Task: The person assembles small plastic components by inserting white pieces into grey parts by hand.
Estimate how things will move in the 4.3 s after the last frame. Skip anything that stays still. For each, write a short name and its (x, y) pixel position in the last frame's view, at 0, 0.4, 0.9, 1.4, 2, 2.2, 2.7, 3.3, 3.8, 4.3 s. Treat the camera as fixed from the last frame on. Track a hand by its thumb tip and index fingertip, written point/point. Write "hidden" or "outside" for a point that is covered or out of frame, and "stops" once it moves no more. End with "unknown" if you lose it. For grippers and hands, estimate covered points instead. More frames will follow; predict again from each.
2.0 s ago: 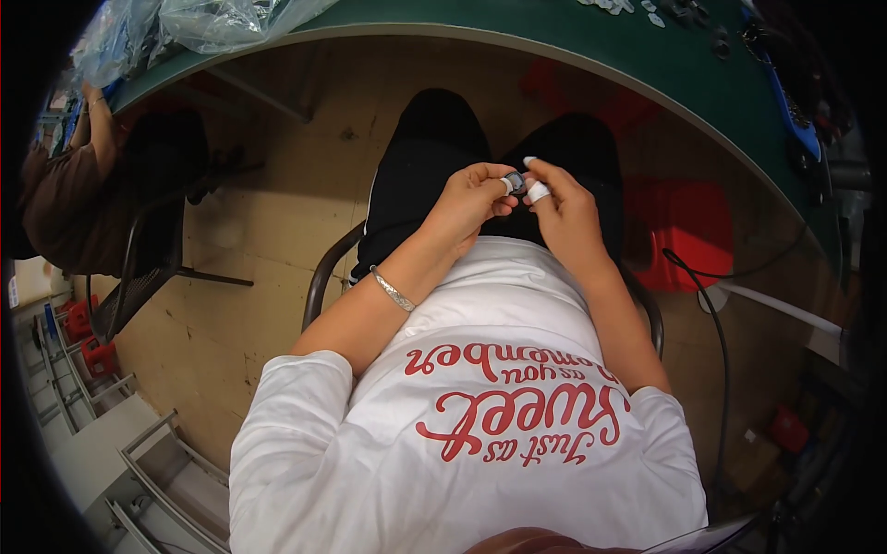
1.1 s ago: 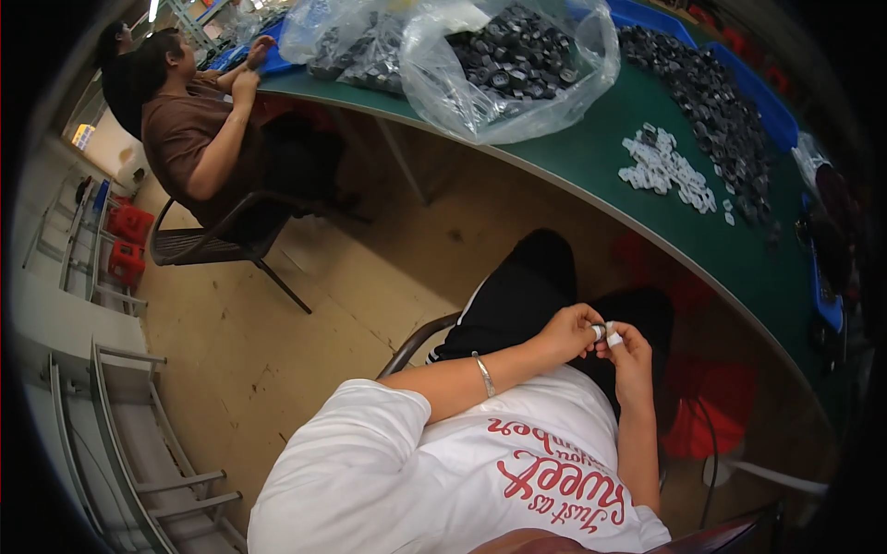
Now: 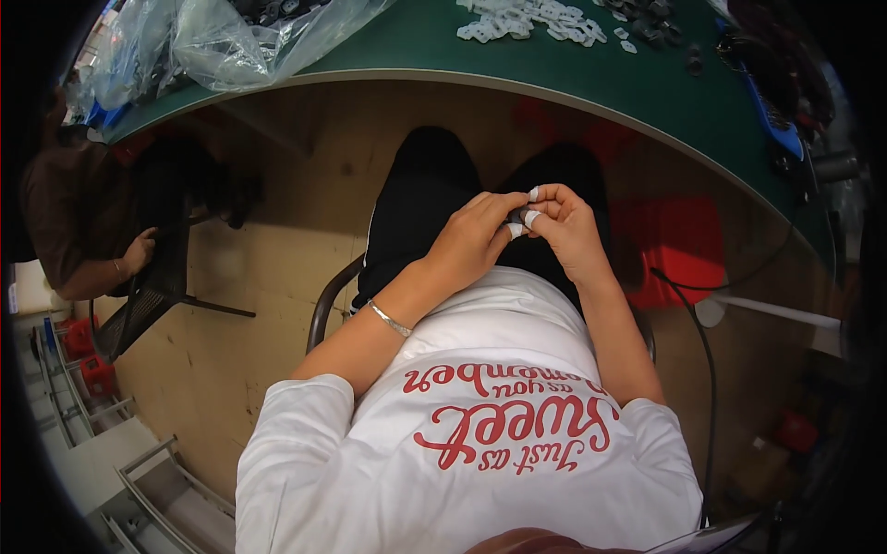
grey round plastic part: hidden hidden outside (508, 55) (525, 187) (522, 190) (513, 203) (512, 205) (517, 212) hidden
small white plastic insert: (628, 46) (628, 46) (620, 40) (637, 68) (529, 185) (526, 190) hidden hidden hidden hidden
left hand: (513, 230)/(522, 197) outside outside outside (520, 207)/(527, 172) (516, 207)/(524, 175) (508, 203)/(513, 191) (514, 210)/(517, 199) (515, 227)/(526, 184) (500, 173)/(537, 153)
right hand: (529, 210)/(528, 196) (613, 97)/(607, 83) (629, 45)/(634, 40) (642, 71)/(640, 66) (544, 188)/(543, 184) (535, 196)/(534, 192) (531, 205)/(524, 195) (529, 209)/(524, 203) (533, 203)/(532, 193) (543, 172)/(541, 150)

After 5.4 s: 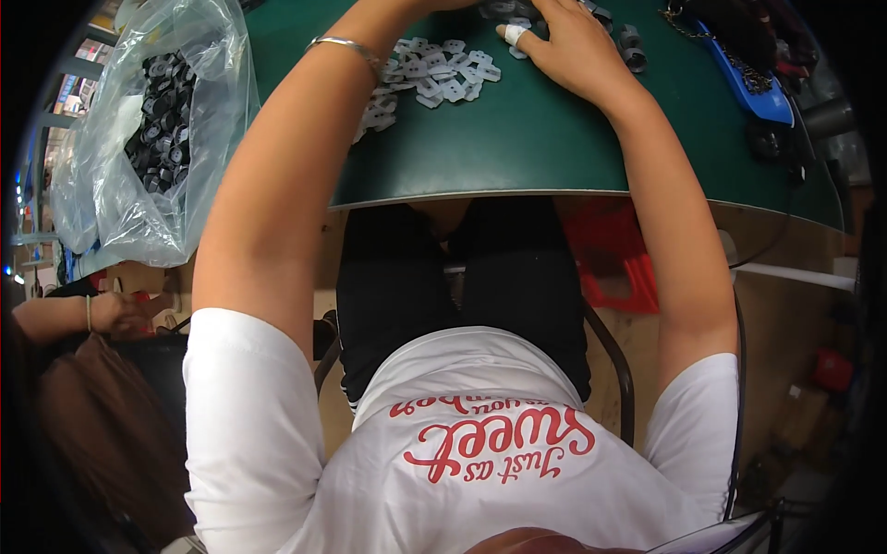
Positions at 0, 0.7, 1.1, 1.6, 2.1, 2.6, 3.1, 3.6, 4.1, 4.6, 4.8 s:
grey round plastic part: hidden hidden hidden (412, 107) (439, 241) (446, 259) (451, 273) (455, 282) stops
small white plastic insert: hidden hidden hidden hidden hidden (511, 110) (467, 276) (460, 289) (457, 283) hidden hidden
left hand: outside outside outside (419, 126)/(435, 80) (438, 265)/(443, 217) (446, 277)/(446, 237) (449, 290)/(454, 255) (448, 297)/(457, 263) (450, 295)/(457, 266) (449, 293)/(450, 275) (452, 295)/(454, 277)
right hand: (521, 33)/outside (547, 24)/(547, 17) (529, 26)/(517, 8) (516, 42)/(506, 26) (554, 51)/(545, 36) (517, 116)/(519, 104) (473, 283)/(468, 266) (476, 291)/(466, 277) (468, 286)/(469, 271) (468, 288)/(459, 280) (472, 289)/(462, 279)

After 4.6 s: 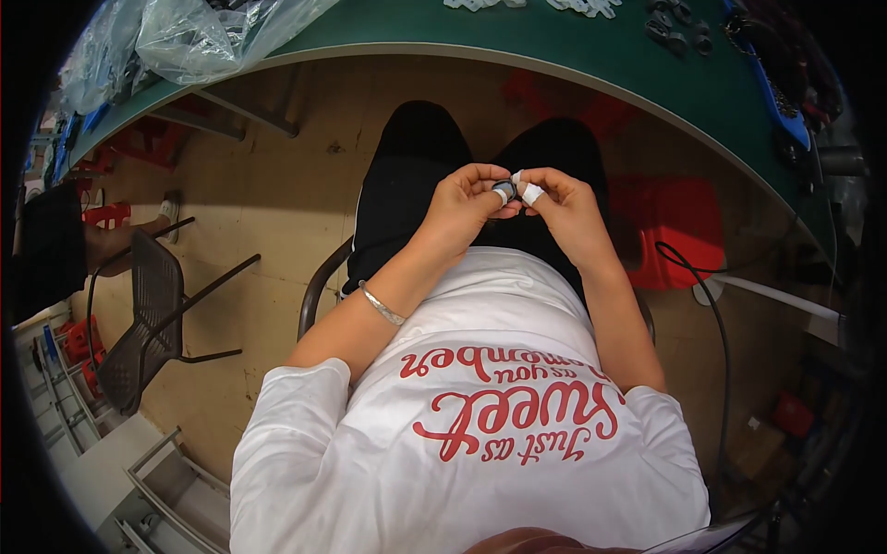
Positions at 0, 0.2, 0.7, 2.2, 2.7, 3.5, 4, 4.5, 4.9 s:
handful of grey plastic parts: hidden hidden hidden hidden hidden (525, 173) (513, 207) (520, 224) (509, 211)
small white plastic insert: hidden hidden hidden hidden hidden hidden (638, 32) (540, 192) (534, 190)
left hand: (506, 192)/(508, 177) (508, 195)/(512, 180) (506, 199)/(509, 185) (649, 17)/outside (681, 61)/(680, 38) (523, 126)/(552, 147) (508, 173)/(531, 189) (521, 186)/(534, 194) (510, 190)/(514, 191)
right hand: (525, 191)/(518, 183) (528, 195)/(520, 182) (526, 195)/(517, 187) (688, 84)/(692, 73) (690, 93)/(693, 81) outside (646, 41)/(637, 21) (543, 196)/(543, 187) (547, 195)/(542, 181)

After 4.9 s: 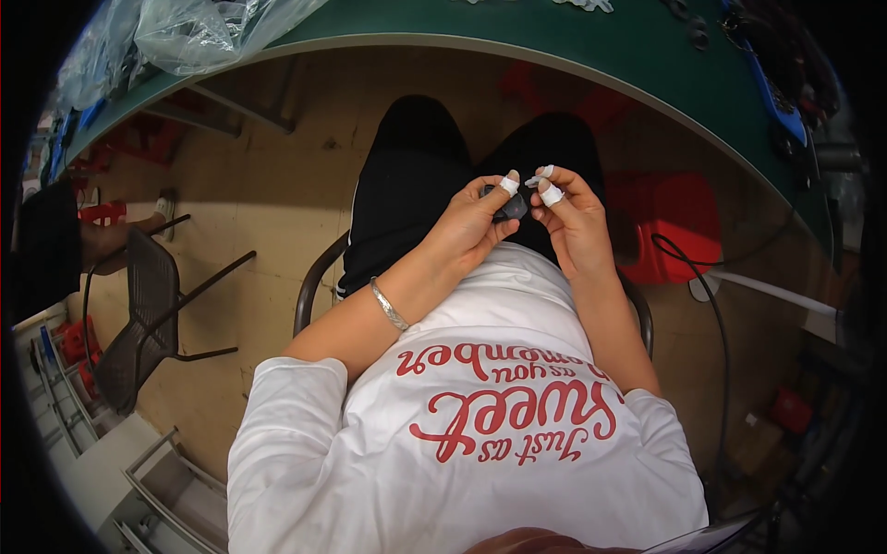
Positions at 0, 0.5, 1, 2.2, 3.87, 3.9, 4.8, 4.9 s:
handful of grey plastic parts: (507, 204) (494, 186) (499, 188) (499, 190) hidden hidden (498, 194) (498, 198)
left hand: (508, 182)/(511, 183) (504, 184)/(498, 172) (513, 188)/(508, 179) (512, 197)/(508, 179) outside outside (502, 173)/(508, 170) (503, 175)/(508, 172)
right hand: (546, 187)/(540, 173) (533, 202)/(534, 186) (542, 199)/(539, 184) (530, 199)/(526, 193) (621, 22)/(615, 7) (623, 11)/outside (543, 171)/(537, 157) (539, 183)/(536, 163)

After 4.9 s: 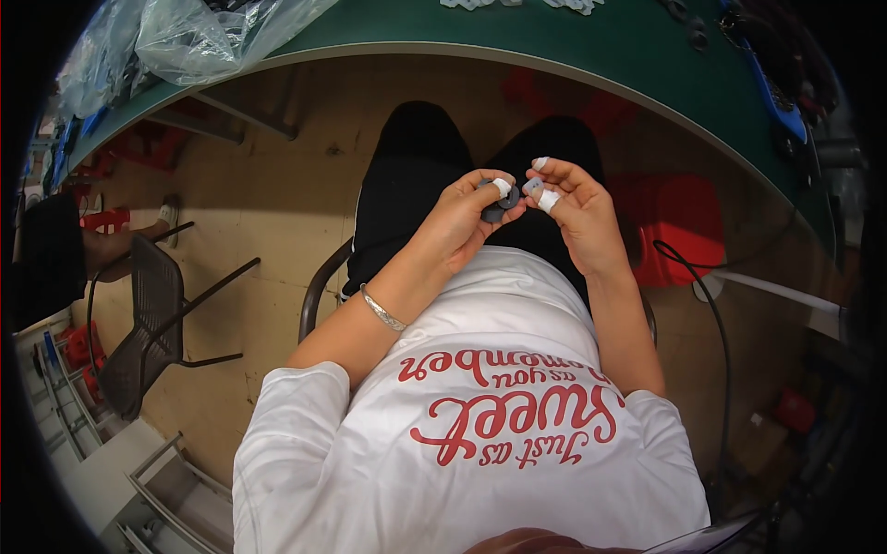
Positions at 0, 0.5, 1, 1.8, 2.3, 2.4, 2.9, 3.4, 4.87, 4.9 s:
handful of grey plastic parts: (500, 204) (505, 217) (500, 202) (504, 199) (504, 195) (503, 197) (502, 203) (506, 216) (493, 107) (446, 50)
small white plastic insert: (531, 186) (534, 205) (538, 198) (527, 192) (525, 190) (524, 191) hidden hidden hidden hidden
left hand: (504, 181)/(510, 178) (517, 201)/(521, 199) (520, 206)/(522, 197) (520, 211)/(523, 181) (522, 208)/(523, 178) (521, 209)/(522, 180) (516, 216)/(521, 192) (519, 230)/(521, 209) (466, 65)/(477, 98) (433, 15)/(440, 52)
right hand: (541, 189)/(537, 168) (534, 213)/(529, 195) (541, 204)/(540, 190) (541, 195)/(538, 183) (537, 189)/(542, 178) (534, 190)/(539, 179) (529, 200)/(524, 194) (535, 224)/(529, 217) (539, 165)/(549, 86) (545, 143)/(562, 52)

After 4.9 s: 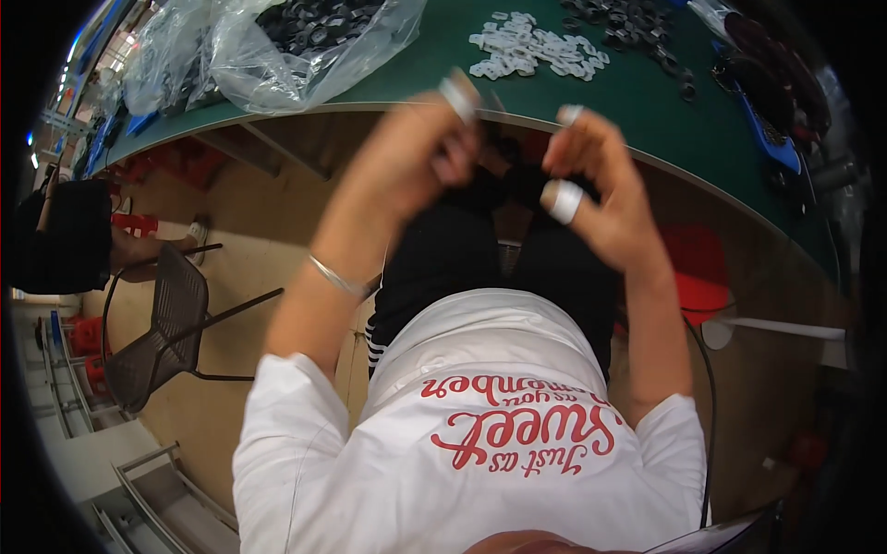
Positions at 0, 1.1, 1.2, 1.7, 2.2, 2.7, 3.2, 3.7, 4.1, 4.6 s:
handful of grey plastic parts: (474, 118) (512, 253) (510, 254) (516, 256) (519, 248) (523, 248) (518, 250) (513, 262) (514, 261) hidden
small white plastic insert: hidden (540, 231) (537, 237) (527, 248) hidden hidden hidden hidden hidden hidden
left hand: (464, 88)/(469, 119) (514, 224)/(529, 237) (512, 231)/(524, 241) (513, 242)/(529, 240) (521, 250)/(526, 240) (523, 249)/(526, 245) (515, 238)/(521, 235) (515, 240)/(522, 246) (521, 235)/(532, 246) (336, 11)/outside
right hand: (550, 197)/(564, 120) (556, 234)/(550, 224) (548, 240)/(543, 229) (541, 250)/(540, 235) (534, 248)/(532, 239) (535, 247)/(529, 240) (533, 246)/(525, 238) (529, 251)/(527, 233) (532, 253)/(528, 233) (615, 63)/(614, 54)

